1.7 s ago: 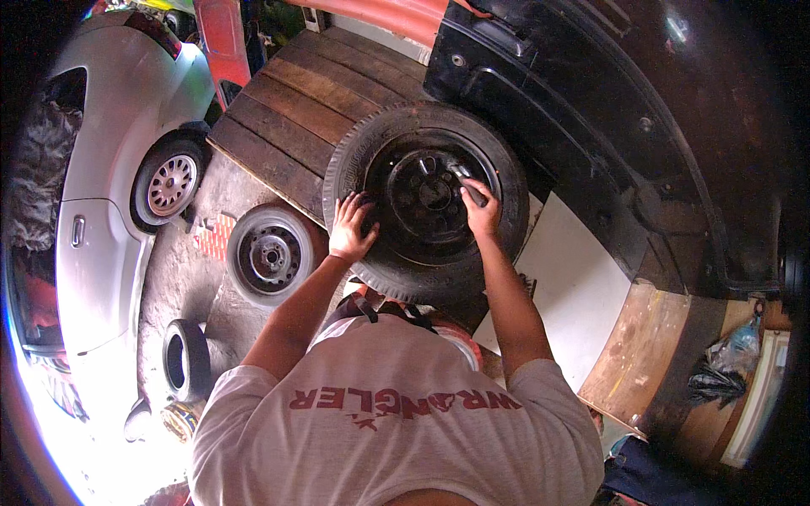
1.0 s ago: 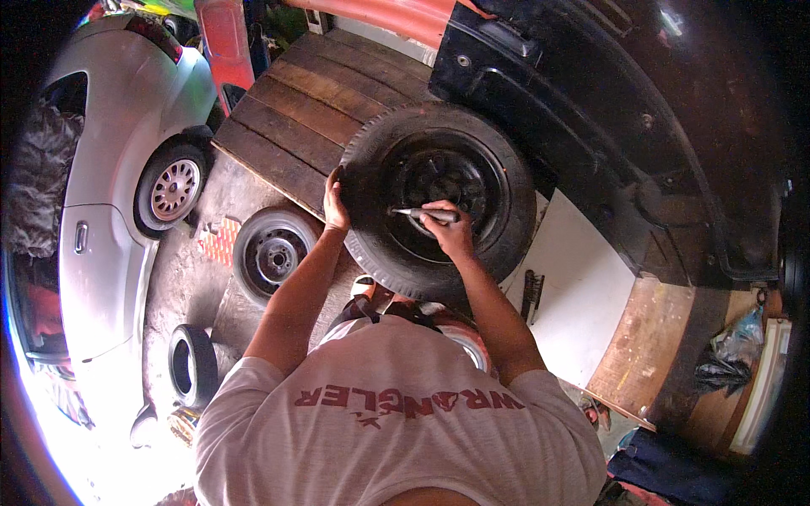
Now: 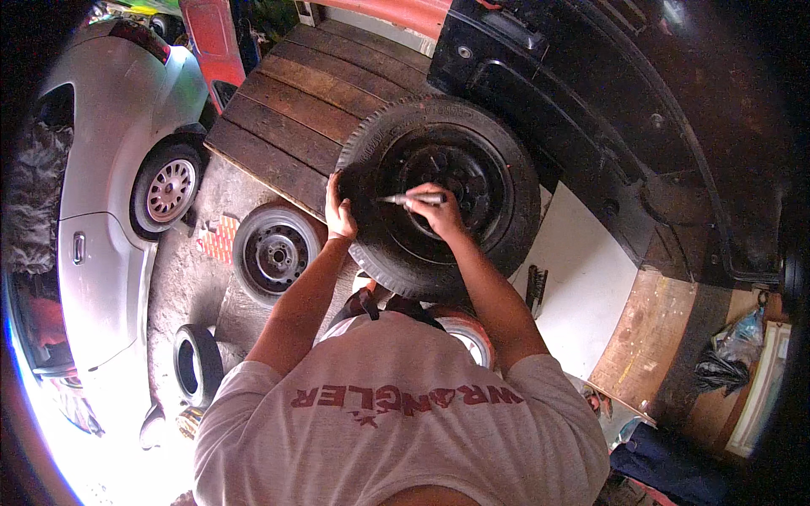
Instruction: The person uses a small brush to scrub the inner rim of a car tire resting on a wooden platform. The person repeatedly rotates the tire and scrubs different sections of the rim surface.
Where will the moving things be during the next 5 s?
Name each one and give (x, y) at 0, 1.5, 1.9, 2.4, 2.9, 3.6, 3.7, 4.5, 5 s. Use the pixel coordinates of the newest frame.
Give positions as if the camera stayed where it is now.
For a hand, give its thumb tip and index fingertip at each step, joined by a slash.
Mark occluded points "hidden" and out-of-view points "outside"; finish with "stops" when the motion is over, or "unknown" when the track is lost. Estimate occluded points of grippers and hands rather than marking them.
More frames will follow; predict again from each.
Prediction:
small black-handled brush: (414, 199) (424, 161) (422, 159) (430, 164) (431, 156) (440, 155) (431, 157) (495, 152) (512, 169)
right hand: (410, 202)/(410, 194) (417, 164)/(422, 156) (421, 161)/(424, 155) (426, 168)/(429, 161) (426, 160)/(429, 155) (440, 154)/(442, 149) (428, 158)/(431, 152) (490, 144)/(493, 143) (508, 163)/(513, 161)

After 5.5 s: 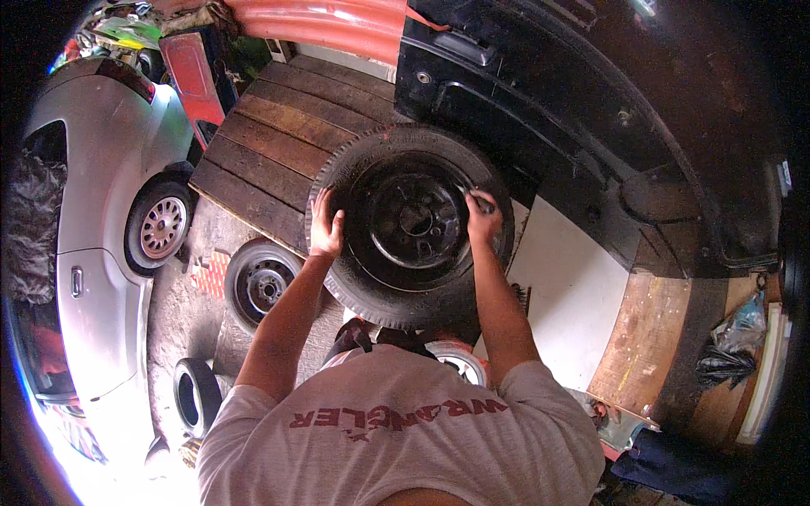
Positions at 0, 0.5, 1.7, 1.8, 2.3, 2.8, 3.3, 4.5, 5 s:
small black-handled brush: (478, 200) (455, 178) (489, 202) (479, 196) (479, 262) (469, 270) (482, 249) (416, 176) (450, 167)
left hand: (344, 212)/(333, 189) (346, 207)/(333, 185) (348, 206)/(337, 185) (347, 205)/(337, 184) (346, 203)/(333, 183) (348, 231)/(338, 209) (349, 228)/(336, 207) (330, 214)/(316, 196) (330, 211)/(317, 194)
right hand: (471, 196)/(474, 193) (453, 178)/(454, 176) (478, 204)/(479, 200) (473, 198)/(475, 193) (474, 262)/(477, 258) (468, 270)/(469, 266) (479, 250)/(482, 245) (414, 175)/(416, 171) (444, 168)/(447, 163)

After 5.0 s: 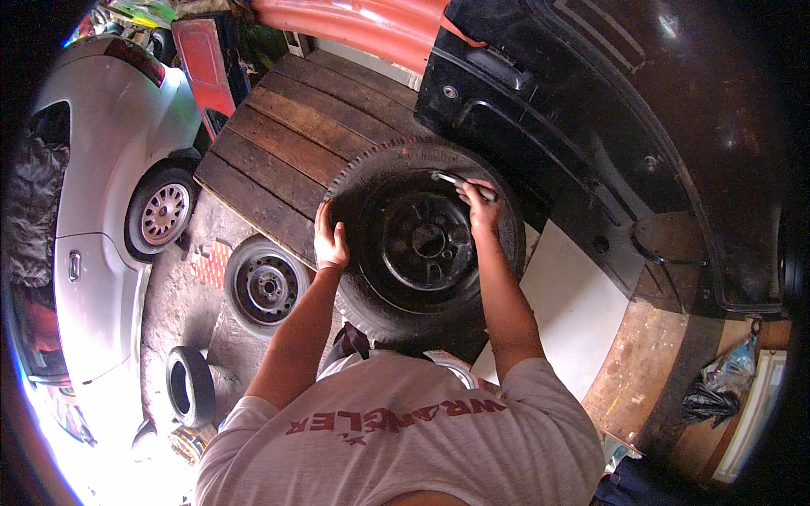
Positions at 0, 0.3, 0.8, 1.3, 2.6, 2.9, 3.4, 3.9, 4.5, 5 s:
small black-handled brush: (467, 186) (470, 195) (475, 202) (483, 209) (494, 248) (501, 230) (467, 200) (434, 196) (416, 190) (421, 190)
right hand: (461, 186)/(464, 182) (467, 193)/(469, 189) (470, 202)/(474, 198) (481, 209)/(484, 207) (485, 241)/(489, 238) (494, 228)/(497, 226) (461, 196)/(464, 194) (429, 199)/(431, 193) (413, 185)/(417, 182) (420, 182)/(424, 183)

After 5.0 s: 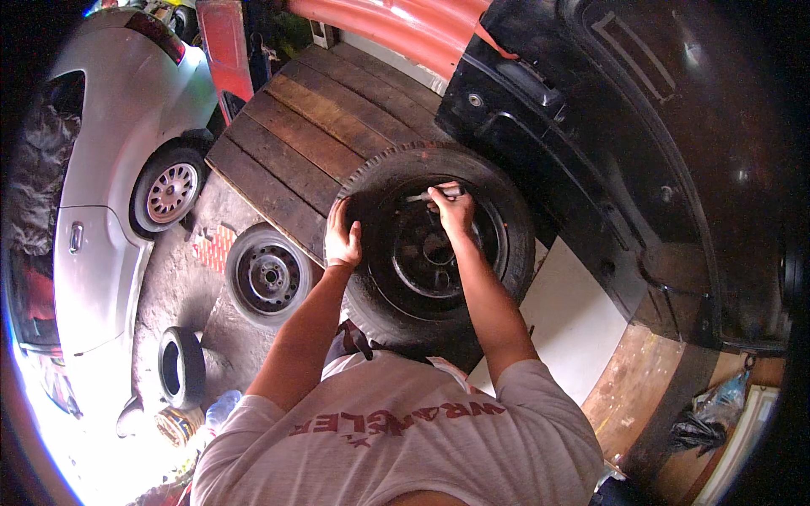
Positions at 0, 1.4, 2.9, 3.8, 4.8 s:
small black-handled brush: (434, 195) (471, 192) (470, 218) (490, 202) (463, 202)
right hand: (433, 187)/(437, 188) (465, 183)/(469, 186) (466, 219)/(470, 216) (485, 201)/(489, 197) (458, 204)/(462, 199)

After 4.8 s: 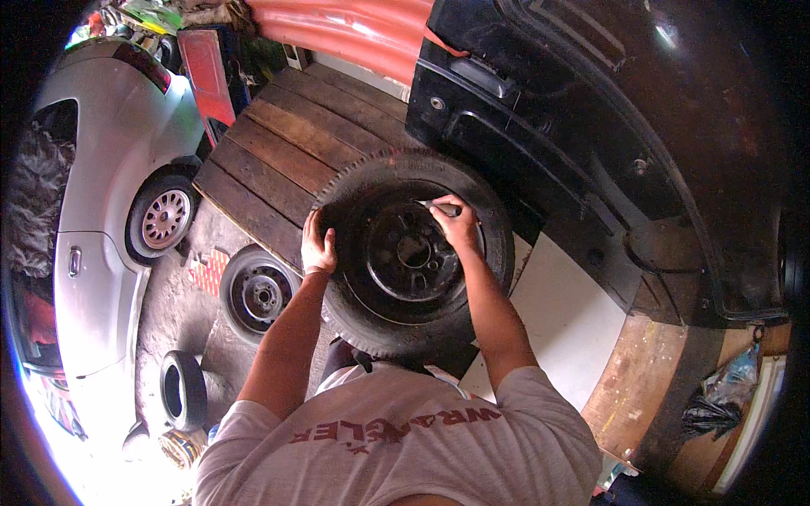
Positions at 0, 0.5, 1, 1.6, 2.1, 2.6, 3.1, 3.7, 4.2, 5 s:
small black-handled brush: (440, 206) (438, 205) (441, 199) (459, 212) (433, 208) (452, 196) (483, 250) (496, 259) (473, 280) (448, 302)
left hand: (334, 228)/(319, 210) (334, 228)/(321, 209) (335, 228)/(320, 209) (335, 227)/(321, 209) (334, 229)/(321, 209) (333, 228)/(322, 209) (336, 225)/(327, 206) (333, 222)/(324, 204) (338, 238)/(330, 216) (342, 242)/(331, 220)
right hand: (436, 208)/(439, 203) (430, 206)/(433, 201) (435, 202)/(438, 196) (453, 212)/(457, 208) (422, 208)/(426, 202) (438, 197)/(442, 193) (476, 250)/(478, 244) (493, 257)/(499, 253) (467, 282)/(469, 274) (442, 302)/(445, 293)

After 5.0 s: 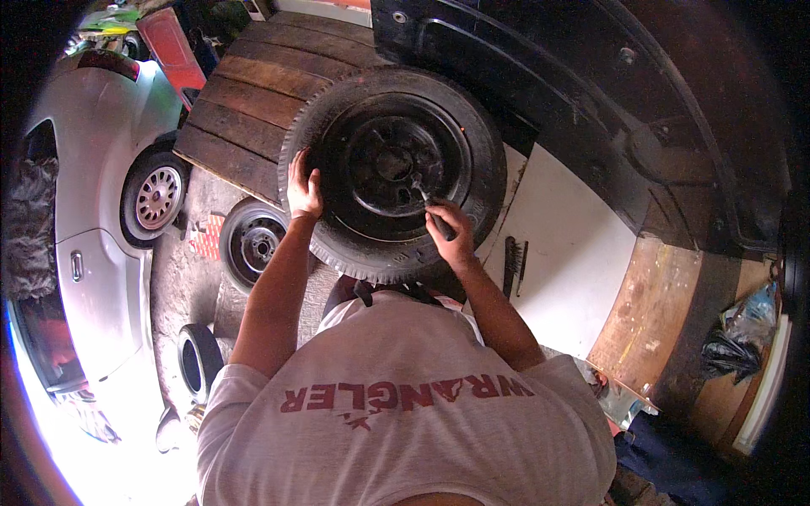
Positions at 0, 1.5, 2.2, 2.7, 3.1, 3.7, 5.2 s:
small black-handled brush: (435, 215) (433, 198) (426, 212) (419, 212) (432, 206) (438, 203) (454, 187)
left hand: (317, 169)/(305, 150) (322, 169)/(316, 148) (324, 169)/(318, 147) stops
right hand: (430, 216)/(431, 205) (425, 203)/(424, 191) (417, 217)/(416, 208) (416, 217)/(414, 208) (425, 211)/(424, 201) (429, 205)/(434, 191) (439, 185)/(446, 180)

